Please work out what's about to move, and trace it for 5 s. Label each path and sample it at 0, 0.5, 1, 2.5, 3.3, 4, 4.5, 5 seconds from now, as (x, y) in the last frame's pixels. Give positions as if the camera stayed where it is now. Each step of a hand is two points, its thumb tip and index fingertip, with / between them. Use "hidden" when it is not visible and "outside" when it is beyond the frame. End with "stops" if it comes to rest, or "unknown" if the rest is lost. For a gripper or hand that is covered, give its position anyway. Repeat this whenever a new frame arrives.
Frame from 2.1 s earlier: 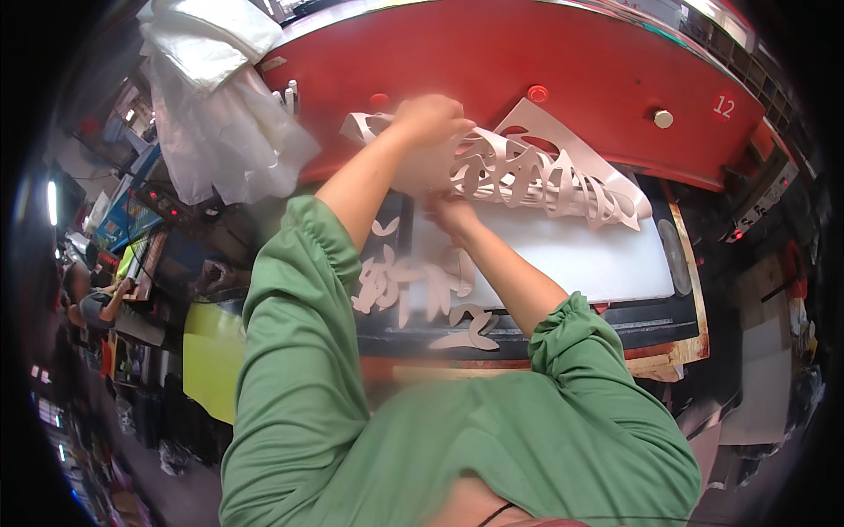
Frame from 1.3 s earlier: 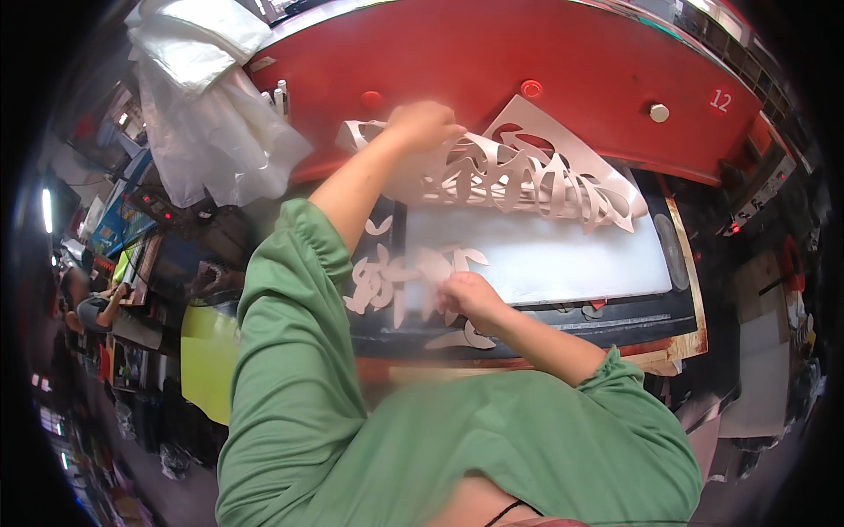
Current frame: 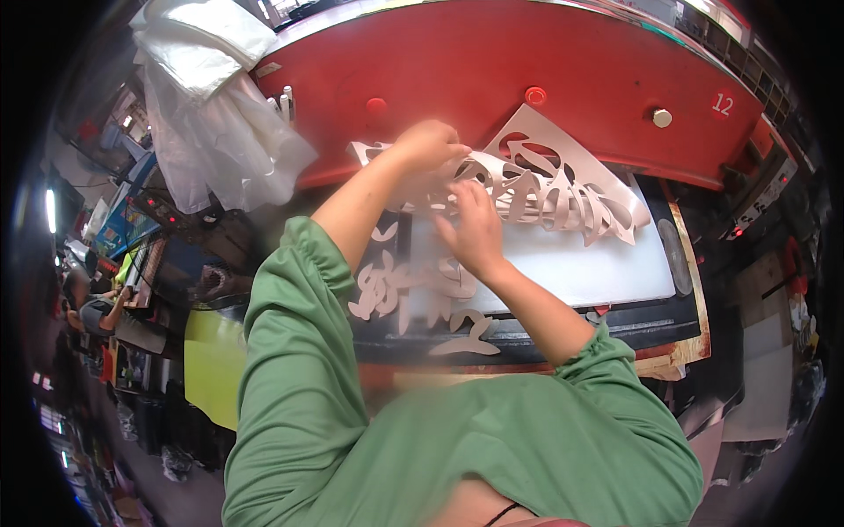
pale pink sheet with cut-outs: (525, 184) (520, 184) (518, 185) (513, 182) (514, 202) (496, 213) (481, 234) (487, 223)
pile of pink cut-out pieces: (406, 287) (406, 287) (406, 287) (407, 288) (360, 289) stops
small bunch of curved pink cut-outs: (466, 335) (466, 335) (466, 335) (466, 335) (466, 335) (422, 338) hidden hidden
left hand: (466, 153)/(453, 150) (464, 158)/(449, 161) (457, 156)/(444, 154) (488, 143)/(469, 139) (463, 197)/(447, 193) (458, 223)/(444, 222) (451, 321)/(453, 304) (361, 300)/(346, 294)
right hand: (435, 219)/(447, 196) (421, 204)/(420, 196) (487, 209)/(481, 213) (445, 309)/(436, 256) (497, 359)/(501, 325) (437, 347)/(439, 334) (487, 328)/(482, 320) (604, 178)/(623, 166)

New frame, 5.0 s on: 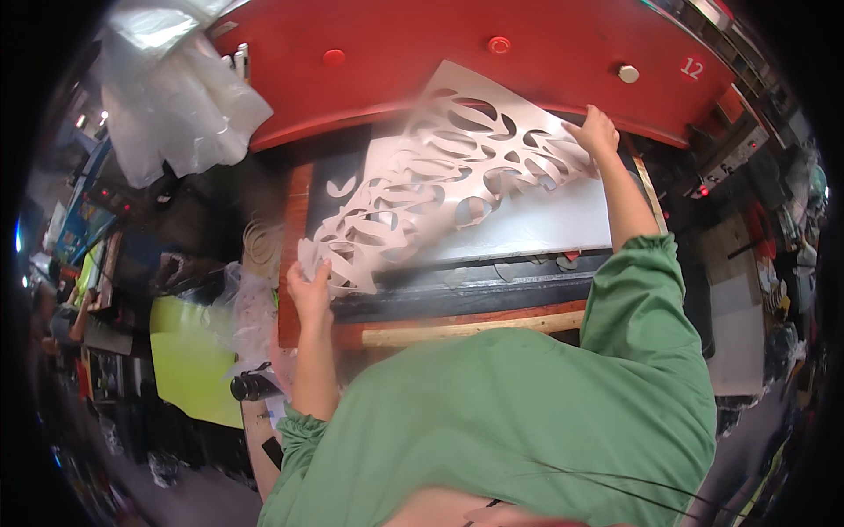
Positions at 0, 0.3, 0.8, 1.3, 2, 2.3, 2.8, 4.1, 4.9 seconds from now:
pale pink sheet with cut-outs: (448, 171) (451, 182) (501, 255) (501, 262) (513, 244) (508, 246) (517, 247) (499, 244) (494, 234)
dark grey cutting die: (641, 206) (641, 206) (641, 206) (641, 206) (641, 206) (641, 206) (641, 206) (641, 192) (434, 171)
left hand: (321, 260)/(305, 255) (311, 258)/(305, 246) (349, 333)/(348, 313) (342, 268)/(350, 272) (356, 289)/(343, 285) (369, 288)/(362, 291) (367, 277)/(357, 276) (374, 280)/(367, 282) (394, 283)/(387, 291)
right hand: (568, 129)/(587, 118) (584, 138)/(581, 128) (625, 215)/(619, 204) (618, 216)/(613, 219) (630, 238)/(634, 235) (628, 246)/(635, 241) (633, 249)/(641, 249) (635, 212)/(650, 190) (428, 193)/(449, 161)

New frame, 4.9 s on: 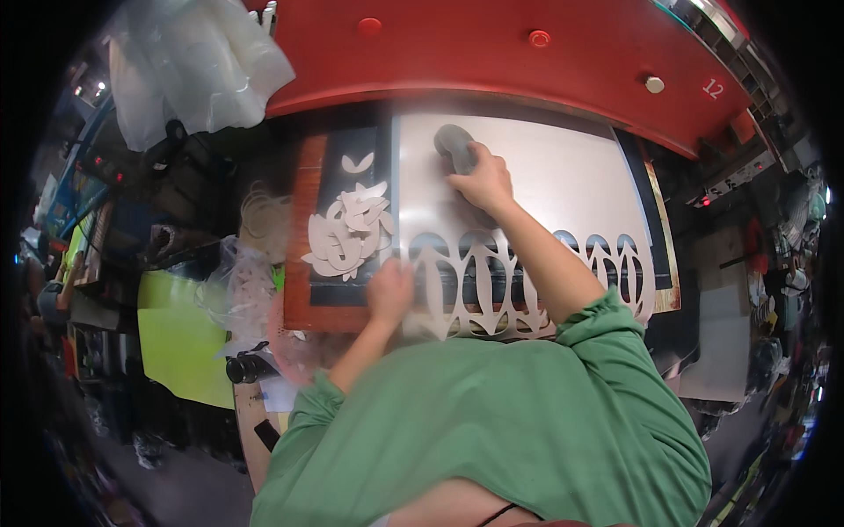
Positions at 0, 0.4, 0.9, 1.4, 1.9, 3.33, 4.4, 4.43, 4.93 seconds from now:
pale pink sheet with cut-outs: (514, 224) (506, 224) (508, 224) (506, 219) (513, 184) (513, 157) stops
dark grey cutting die: (460, 155) (439, 163) (429, 174) (432, 175) (432, 175) hidden (474, 145) (477, 146) (472, 153)
sliding press tray with white cutting board: (488, 217) (488, 217) (488, 217) (489, 227) (488, 182) (485, 151) (476, 203) stops
left hand: (410, 266)/(401, 274) (413, 267)/(406, 277) (416, 270)/(408, 279) (413, 307)/(398, 312) (405, 224)/(394, 229) (400, 177)/(390, 184) (428, 239)/(413, 211) (427, 237)/(413, 210) (426, 231)/(414, 205)
right hand: (452, 177)/(475, 147) (435, 186)/(440, 146) (412, 181)/(437, 158) (517, 273)/(526, 246) (511, 220)/(517, 202) (537, 176)/(545, 165) (461, 147)/(471, 121) (464, 150)/(475, 122) (463, 172)/(470, 143)

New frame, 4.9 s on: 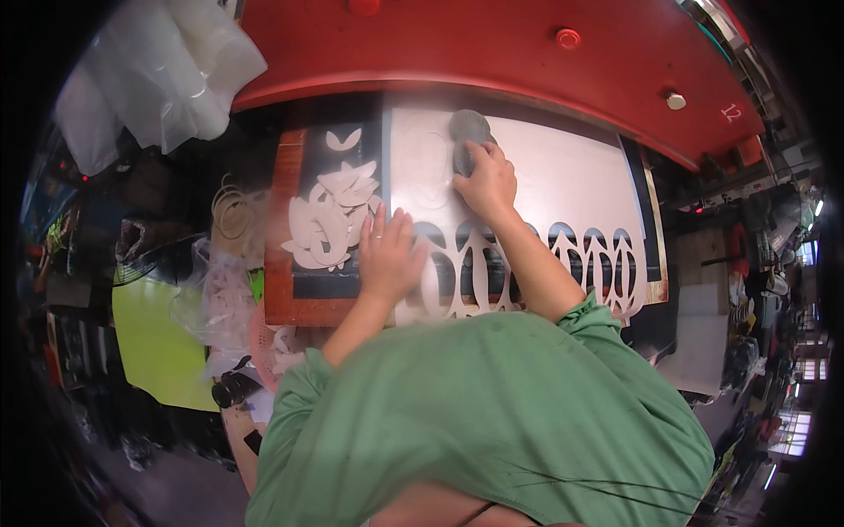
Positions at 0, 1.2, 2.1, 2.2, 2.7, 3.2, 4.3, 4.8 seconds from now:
dark grey cutting die: (472, 155) (469, 112) hidden hidden hidden (473, 145) (517, 170) (524, 118)
sliding press tray with white cutting board: (477, 213) (492, 159) (495, 146) (492, 148) (491, 151) (494, 195) (485, 217) (493, 206)
left hand: (421, 246)/(408, 217) (399, 186)/(385, 179) (398, 171)/(382, 160) (397, 171)/(383, 158) (401, 165)/(385, 167) (408, 223)/(393, 214) (432, 265)/(425, 232) (413, 282)/(394, 255)
right hand: (462, 178)/(471, 145) (633, 126)/(631, 133) (577, 152)/(575, 158) (545, 175)/(551, 176) (549, 183)/(553, 179) (473, 159)/(499, 128) (506, 194)/(519, 158) (531, 269)/(552, 233)

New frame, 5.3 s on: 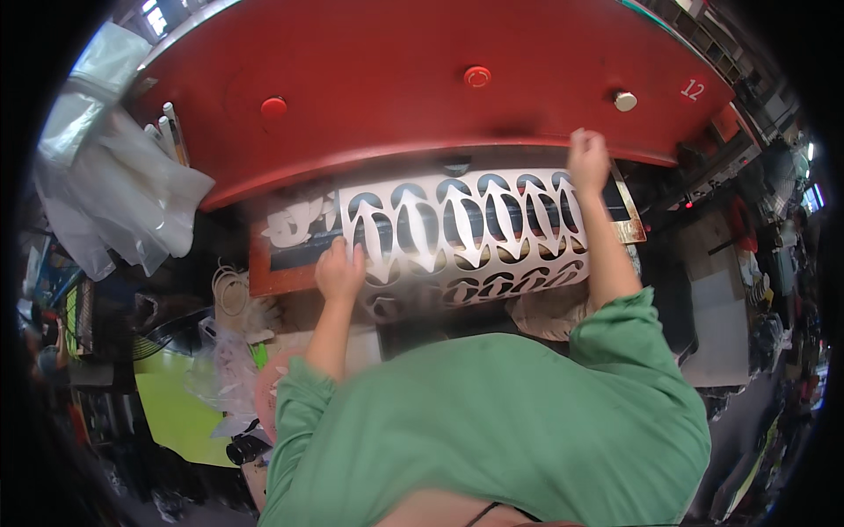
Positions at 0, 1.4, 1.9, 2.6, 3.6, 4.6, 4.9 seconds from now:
dark grey cutting die: (456, 166) (456, 166) (461, 218) (510, 206) (498, 180) hidden hidden
sliding press tray with white cutting board: (442, 213) (453, 225) (453, 274) (453, 272) (456, 235) (453, 202) (457, 202)
left hand: (359, 247)/(344, 242) (356, 275)/(345, 274) (370, 350)/(352, 341) (372, 343)/(355, 336) (364, 286)/(345, 272) (349, 222)/(334, 214) (349, 222)/(334, 214)
right hand: (578, 131)/(581, 138) (507, 210)/(520, 195) (456, 243)/(468, 205) (502, 209)/(519, 179) (485, 272)/(497, 244) (522, 204)/(533, 203) (524, 204)/(537, 205)

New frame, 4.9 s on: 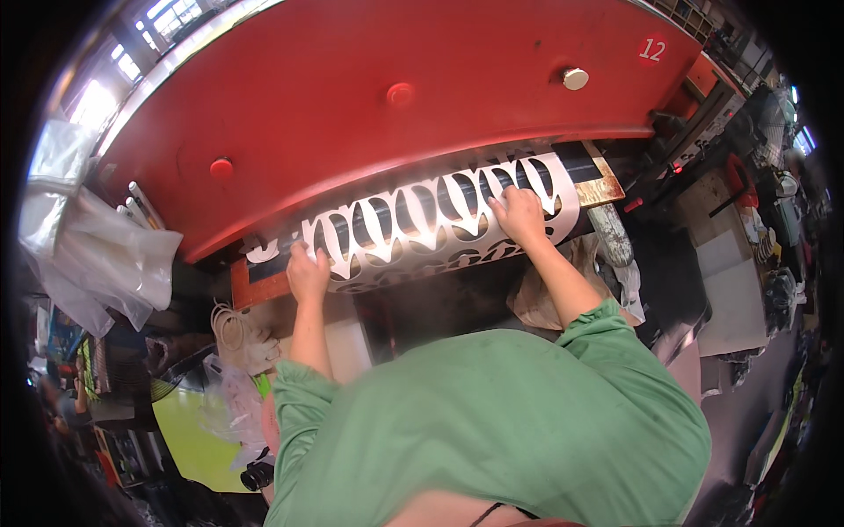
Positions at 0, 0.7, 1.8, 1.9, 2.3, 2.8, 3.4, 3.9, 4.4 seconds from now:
dark grey cutting die: hidden (459, 209) (512, 213) (515, 220) (505, 199) hidden hidden hidden (505, 197)
sliding press tray with white cutting board: (425, 211) (429, 279) (437, 294) (437, 294) (434, 271) (429, 209) (435, 206) (435, 222) (439, 270)
left hand: (319, 250)/(304, 244) (356, 382)/(340, 376) (358, 397)/(341, 391) (356, 395)/(340, 390) (339, 357)/(326, 350) (318, 259)/(304, 259) (308, 251)/(295, 250) (315, 277)/(304, 279) (342, 382)/(330, 381)
right hand: (492, 202)/(507, 200) (460, 240)/(482, 188) (512, 231)/(527, 190) (524, 233)/(545, 194) (493, 313)/(504, 285) (570, 74)/(570, 84) (511, 202)/(523, 205) (528, 232)/(539, 233) (495, 230)/(514, 192)

